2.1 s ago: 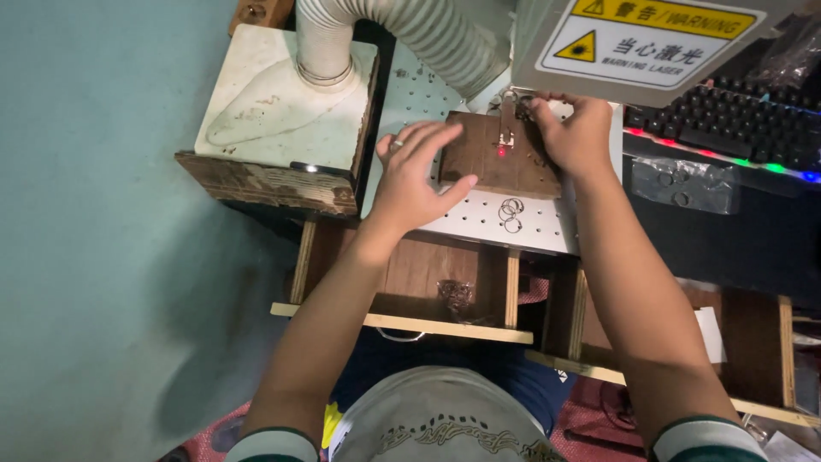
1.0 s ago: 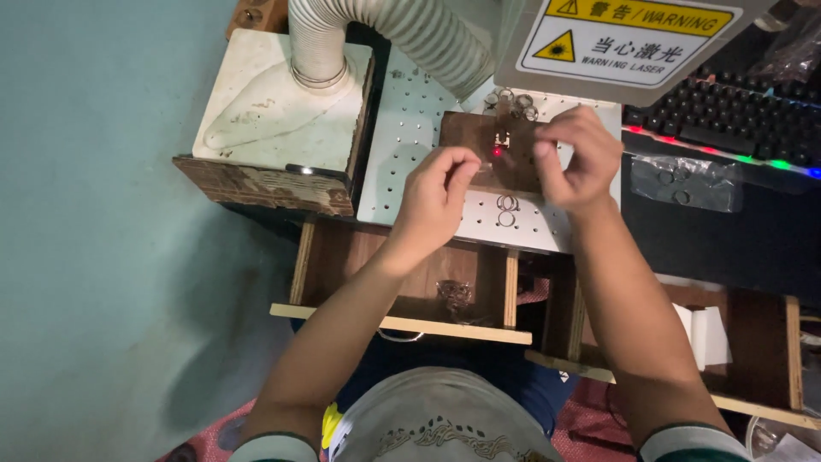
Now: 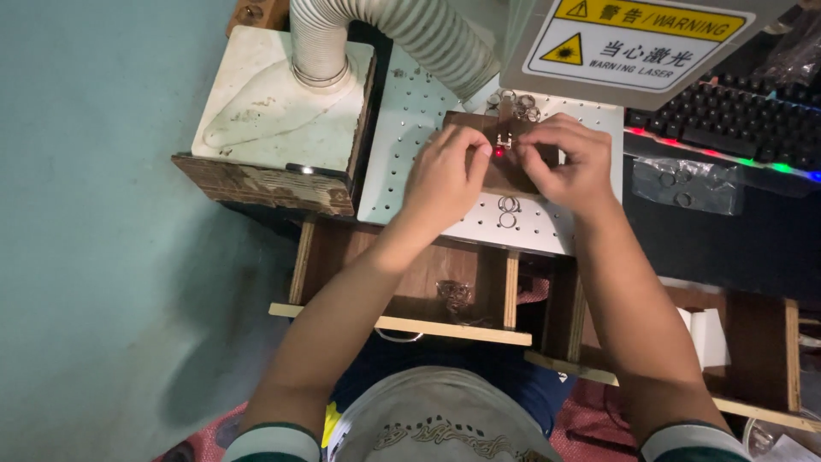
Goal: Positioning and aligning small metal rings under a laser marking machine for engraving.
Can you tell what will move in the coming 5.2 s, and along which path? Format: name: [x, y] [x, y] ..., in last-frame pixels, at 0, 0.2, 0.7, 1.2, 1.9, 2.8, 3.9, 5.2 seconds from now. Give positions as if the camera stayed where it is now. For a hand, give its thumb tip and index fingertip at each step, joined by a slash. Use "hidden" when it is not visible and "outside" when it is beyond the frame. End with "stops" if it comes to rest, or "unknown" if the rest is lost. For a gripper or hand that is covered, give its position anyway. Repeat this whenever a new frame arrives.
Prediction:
small metal ring: [502, 150] [503, 151] [501, 148] [503, 148] [501, 147] [501, 147] [501, 147] [533, 112]
left hand: [486, 148]/[488, 148] [493, 155]/[489, 150] [490, 148]/[492, 142] [493, 149]/[498, 141] [476, 166]/[466, 125] [469, 194]/[443, 130] [469, 195]/[442, 129] [517, 226]/[510, 222]
right hand: [517, 142]/[519, 142] [516, 151]/[512, 151] [517, 151]/[519, 144] [514, 149]/[512, 143] [533, 173]/[554, 127] [521, 201]/[548, 134] [522, 204]/[546, 136] [535, 120]/[542, 106]

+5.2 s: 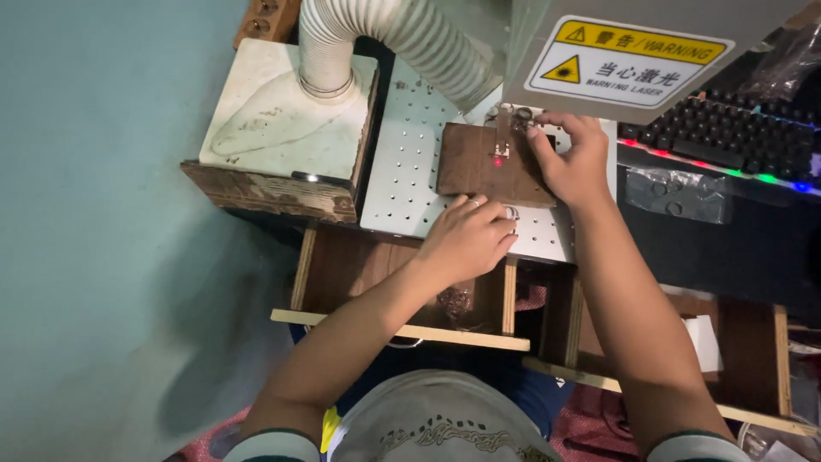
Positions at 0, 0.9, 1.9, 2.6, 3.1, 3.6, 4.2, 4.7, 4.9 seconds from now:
small metal ring: [512, 228] [503, 168] [501, 160] stops
left hand: [515, 234]/[509, 230] [493, 172]/[502, 170] [490, 159]/[492, 154] [493, 158]/[496, 152] [466, 205]/[444, 139] [464, 200]/[445, 137] [465, 200]/[445, 137] [467, 202]/[445, 141] [471, 200]/[446, 135]
right hand: [532, 133]/[538, 119] [510, 176]/[515, 169] [514, 161]/[512, 155] [511, 159]/[509, 153] [528, 215]/[551, 143] [529, 209]/[547, 142] [528, 211]/[547, 144] [514, 157]/[508, 147] [512, 160]/[509, 156]

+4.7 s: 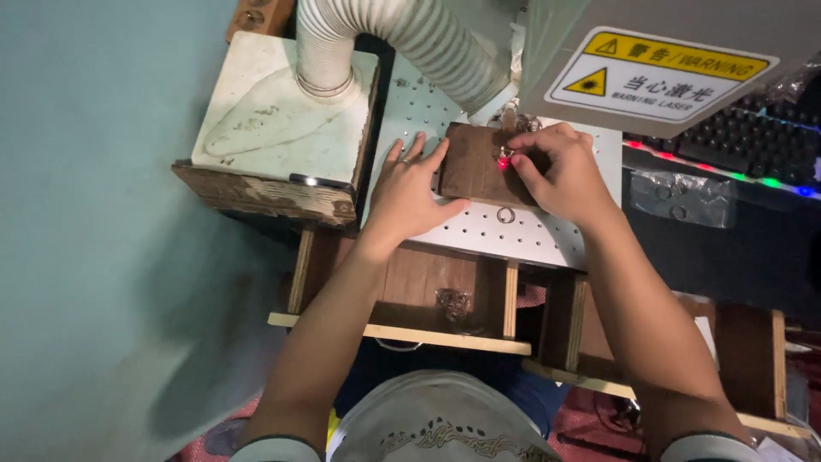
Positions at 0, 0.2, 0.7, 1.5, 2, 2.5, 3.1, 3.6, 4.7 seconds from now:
small metal ring: [505, 160] [506, 161] [502, 160] [505, 160] [505, 160] [505, 160] [505, 160] [505, 160] [534, 126]
left hand: [469, 204]/[447, 140] [474, 202]/[449, 135] [491, 161]/[493, 151] [470, 206]/[443, 133] [469, 207]/[446, 142] [468, 206]/[446, 141] [469, 207]/[447, 142] [473, 210]/[443, 138] [507, 223]/[501, 229]
right hand: [519, 159]/[512, 148] [516, 161]/[513, 157] [516, 161]/[513, 159] [527, 229]/[559, 145] [532, 219]/[553, 147] [530, 220]/[552, 148] [527, 222]/[553, 150] [531, 220]/[565, 147] [542, 134]/[546, 124]

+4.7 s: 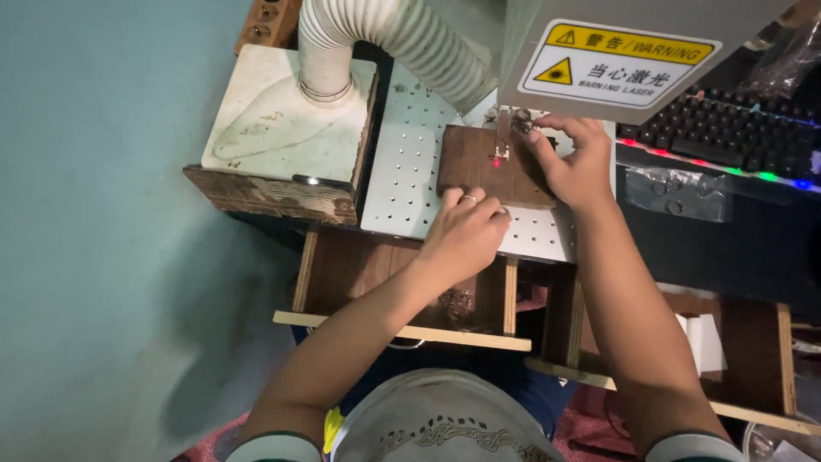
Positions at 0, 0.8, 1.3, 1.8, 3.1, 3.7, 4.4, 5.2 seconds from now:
small metal ring: [504, 212] [490, 211] [493, 196] [496, 200] [506, 211] [520, 218] [516, 213] [516, 224]
small metal ring: [503, 212] [489, 211] [491, 196] [495, 200] [505, 211] [518, 218] [513, 213] [514, 224]
left hand: [502, 221]/[497, 228] [488, 219]/[487, 217] [485, 205]/[488, 204] [491, 199]/[497, 202] [506, 220]/[506, 196] [516, 225]/[513, 214] [510, 219]/[512, 216] [515, 233]/[519, 209]
right hand: [534, 135]/[538, 125] [536, 141]/[537, 143] [496, 189]/[494, 188] [503, 193]/[500, 194] [507, 219]/[508, 218] [527, 217]/[537, 206] [521, 213]/[522, 212] [526, 230]/[520, 232]

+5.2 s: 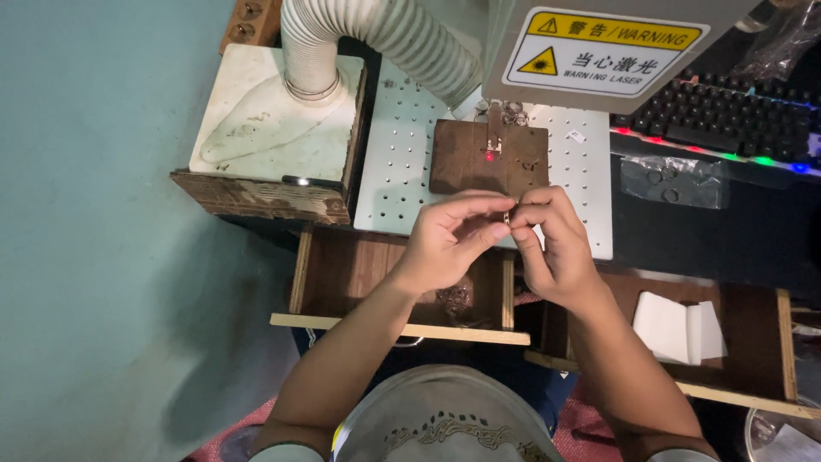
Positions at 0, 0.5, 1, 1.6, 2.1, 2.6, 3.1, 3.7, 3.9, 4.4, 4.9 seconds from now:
small metal ring: [508, 218] [513, 226] [511, 228] [520, 247] [527, 253] [526, 258] [536, 268] [521, 263] [519, 245] [514, 236] [524, 201]
small metal ring: [507, 218] [510, 226] [510, 228] [518, 247] [525, 253] [525, 258] [533, 268] [519, 261] [517, 241] [509, 231] [491, 220]
left hand: [508, 227]/[511, 202] [508, 227]/[520, 212] [512, 234]/[506, 231] [519, 248]/[518, 234] [521, 260]/[525, 244] [514, 261]/[525, 256] [527, 271]/[528, 260] [513, 251]/[513, 248] [510, 240]/[512, 231] [505, 234]/[506, 218] [489, 214]/[493, 214]
right hand: [519, 223]/[513, 225] [517, 223]/[505, 225] [518, 230]/[505, 235] [524, 253]/[510, 254] [527, 264]/[524, 258] [515, 266]/[514, 266] [542, 268]/[536, 277] [530, 262]/[523, 270] [527, 250]/[518, 258] [517, 237]/[517, 233] [525, 202]/[523, 193]

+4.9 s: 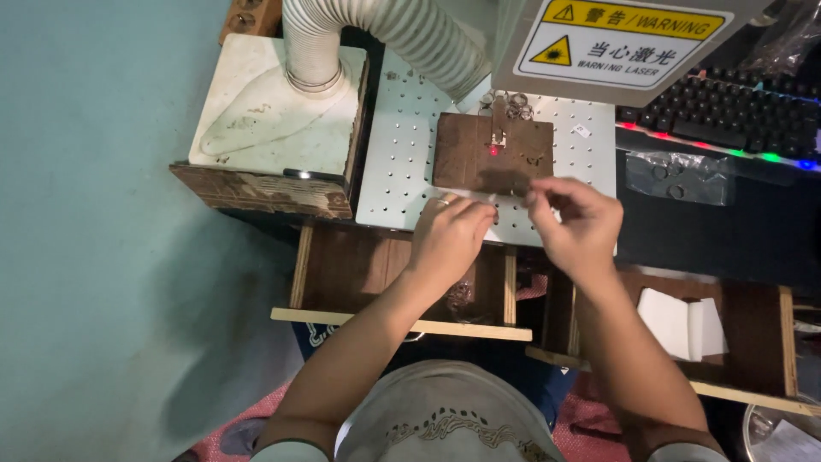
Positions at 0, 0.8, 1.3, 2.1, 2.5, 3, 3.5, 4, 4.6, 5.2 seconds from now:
small metal ring: [529, 195] [505, 159] [496, 153] [496, 146] stops
left hand: [492, 208]/[497, 209] [480, 160]/[476, 161] [484, 159]/[485, 153] [485, 146]/[488, 140] [487, 145]/[489, 145] [462, 196]/[436, 127] stops
right hand: [530, 196]/[528, 187] [518, 163]/[508, 159] [510, 162]/[505, 154] [510, 146]/[508, 142] [507, 147]/[505, 143] [527, 203]/[547, 132] stops

